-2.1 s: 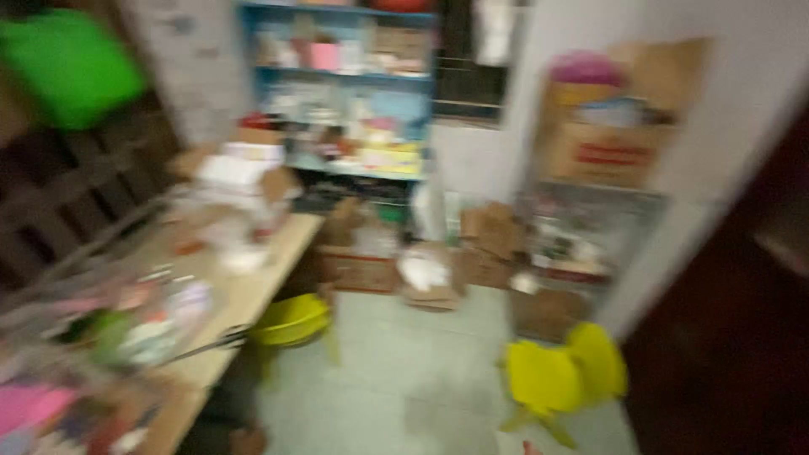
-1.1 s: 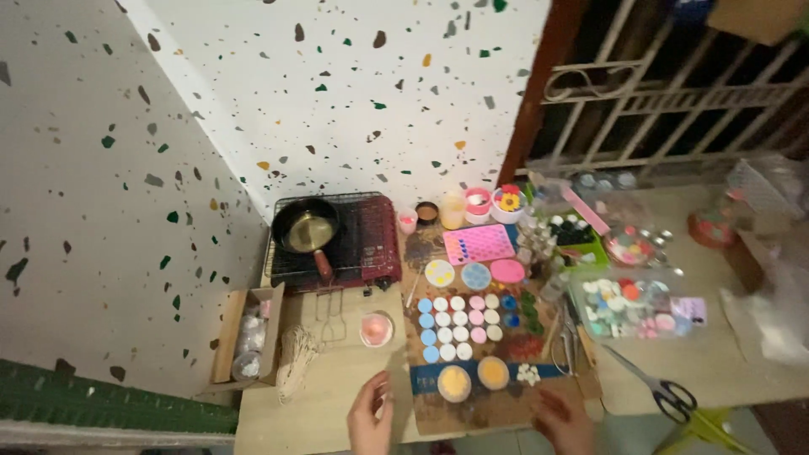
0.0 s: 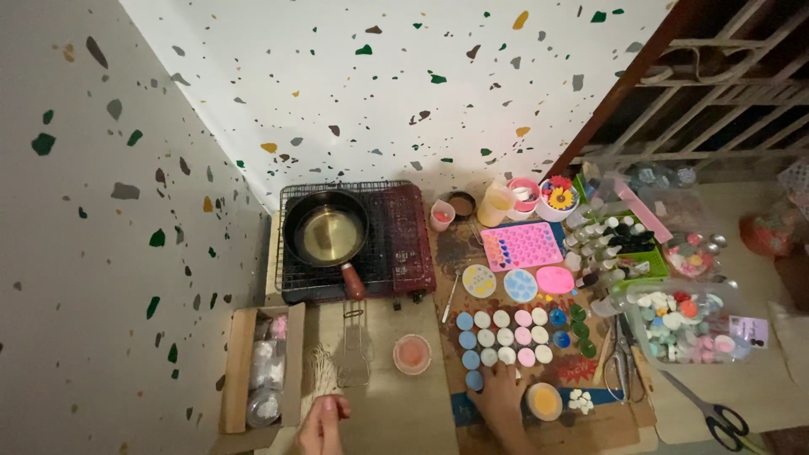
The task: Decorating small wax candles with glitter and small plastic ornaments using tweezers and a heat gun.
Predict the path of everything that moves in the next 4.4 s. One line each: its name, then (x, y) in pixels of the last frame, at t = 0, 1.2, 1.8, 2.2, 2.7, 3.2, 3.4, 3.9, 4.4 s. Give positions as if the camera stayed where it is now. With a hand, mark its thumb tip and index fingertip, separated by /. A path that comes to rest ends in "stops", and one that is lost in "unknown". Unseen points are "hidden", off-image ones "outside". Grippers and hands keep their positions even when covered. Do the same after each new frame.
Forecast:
blue tealight candle: (474, 379) outside (501, 398) (499, 392) (489, 398) (478, 404) stops
blue tealight candle: (470, 360) (470, 360) (470, 360) (470, 360) (491, 368) (467, 376) stops
left hand: (326, 399)/(343, 404) (522, 390)/(577, 413) (389, 356)/(422, 358) (380, 385)/(407, 383) (337, 411)/(359, 403) (328, 453)/(324, 445) (304, 430)/(282, 411) outside/(289, 450) (420, 406)/(420, 390)
right hand: (470, 392)/(480, 365) (553, 448)/(570, 397) (486, 400)/(499, 374) (487, 396)/(498, 362) (487, 381)/(500, 363) (494, 380)/(497, 363) (416, 423)/(414, 406) (298, 409)/(298, 380) (414, 409)/(425, 402)

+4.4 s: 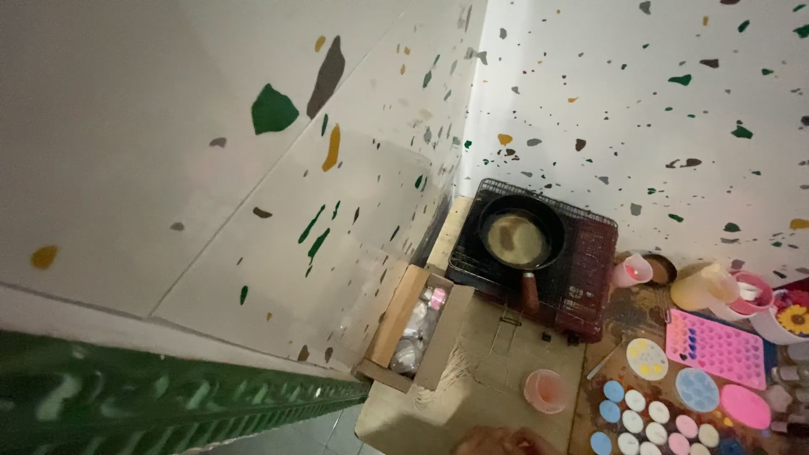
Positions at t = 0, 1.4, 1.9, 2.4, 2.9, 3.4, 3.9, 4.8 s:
small clear cup of pink ornaments: (437, 298) (437, 298) (453, 279) (471, 256) (630, 446) outside outside outside
left hand: (494, 430)/(501, 417) (460, 404)/(457, 413) unknown
right hand: (499, 431)/(509, 431) (496, 370)/(493, 367) (462, 258)/(461, 253) (468, 274)/(486, 259) outside/(597, 396) outside outside outside

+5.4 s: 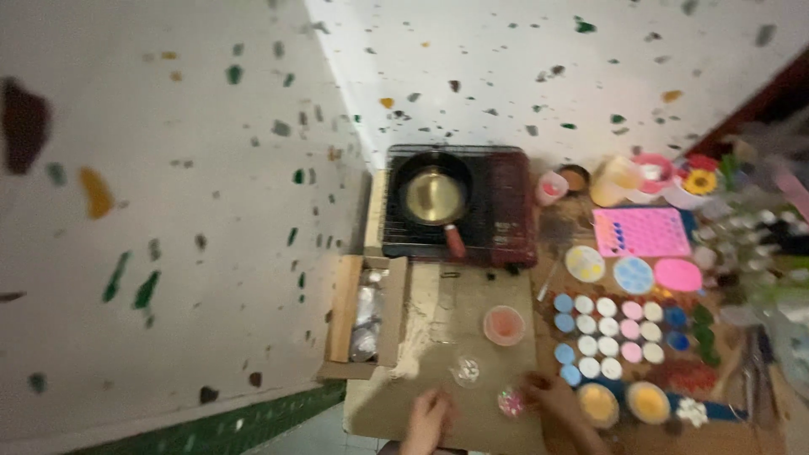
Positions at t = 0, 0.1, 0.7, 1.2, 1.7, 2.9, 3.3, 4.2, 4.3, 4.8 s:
small clear cup of translucent ornaments: hidden hidden (377, 335) (509, 406) (478, 403) hidden hidden (497, 372) stops
small clear cup of white ornaments: hidden hidden hidden hidden hidden hidden hidden (409, 306) (435, 327) (494, 374)
left hand: (442, 394)/(447, 397) (407, 375)/(401, 365) (364, 336)/(362, 327) (488, 409)/(484, 393) (482, 421)/(479, 387) (416, 345)/(413, 339) (400, 322)/(363, 304) (397, 306)/(392, 288) (407, 325)/(425, 312) (469, 352)/(497, 358)
right hand: (524, 383)/(520, 379) (536, 385)/(538, 376) (527, 371)/(528, 362) (525, 406)/(526, 396) (516, 410)/(522, 404) (477, 377)/(472, 363) (514, 372)/(512, 361) unknown

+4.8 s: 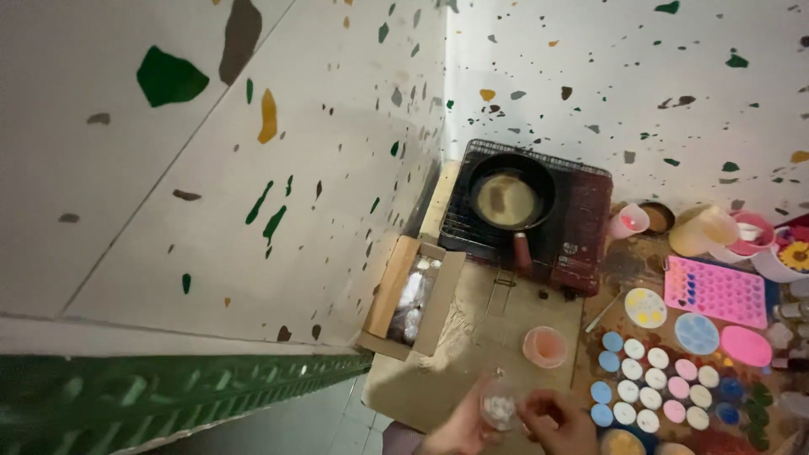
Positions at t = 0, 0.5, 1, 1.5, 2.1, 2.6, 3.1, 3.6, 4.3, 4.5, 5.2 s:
blue tealight candle: (602, 415) (602, 415) (602, 415) (602, 415) (602, 415) (602, 415) (602, 415) (602, 415) (619, 383) (634, 401) outside
small clear cup of pink ornaments: (533, 412) (533, 412) (533, 412) (533, 412) (519, 391) (532, 386) stops
small clear cup of white ornaments: (499, 408) (444, 395) (455, 386) (464, 377) (458, 379) (481, 373) stops
left hand: (479, 378)/(507, 393) (450, 378)/(456, 379) (449, 393)/(451, 391) (454, 375)/(451, 366) (450, 387)/(447, 367) (447, 394)/(446, 379) (477, 410)/(481, 408) (577, 384)/(577, 384) (550, 350)/(552, 357) (544, 353)/(546, 361) outside
right hand: (521, 410)/(528, 402) (542, 406)/(543, 400) (446, 381)/(443, 368) (510, 445)/(509, 435) (521, 426)/(531, 405) (537, 441)/(537, 429) (524, 432)/(520, 415) (614, 407)/(617, 411) (611, 383)/(638, 376) (616, 373)/(645, 377) outside

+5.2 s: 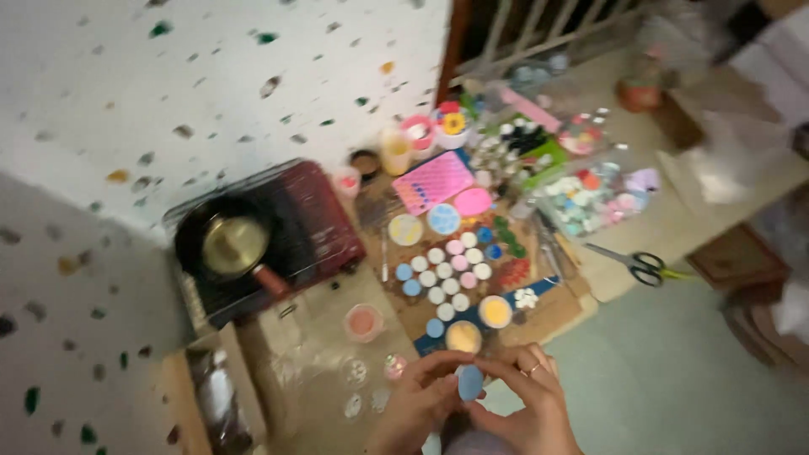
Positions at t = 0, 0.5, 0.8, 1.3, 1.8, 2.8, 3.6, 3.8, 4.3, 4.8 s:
blue tealight candle: (469, 382) outside outside outside outside outside outside outside outside outside
left hand: (454, 373)/(467, 355) outside outside outside outside outside outside unknown
right hand: (474, 401)/(478, 360) outside outside outside outside unknown

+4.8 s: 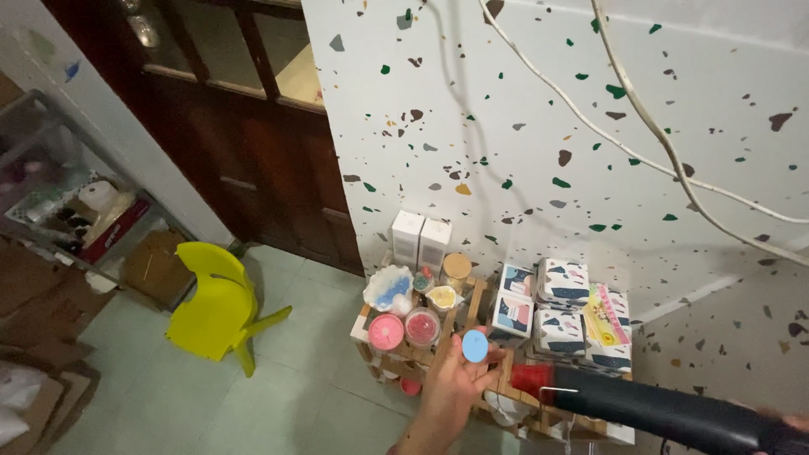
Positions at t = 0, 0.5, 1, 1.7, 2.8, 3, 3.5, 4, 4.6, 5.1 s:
black heat gun with red nozzle: (628, 417) (628, 412) (628, 407) (628, 410) (634, 395) (634, 390) stops
left hand: (450, 336)/(482, 333) (452, 341)/(478, 336) (456, 346)/(481, 335) (458, 354)/(479, 338) stops

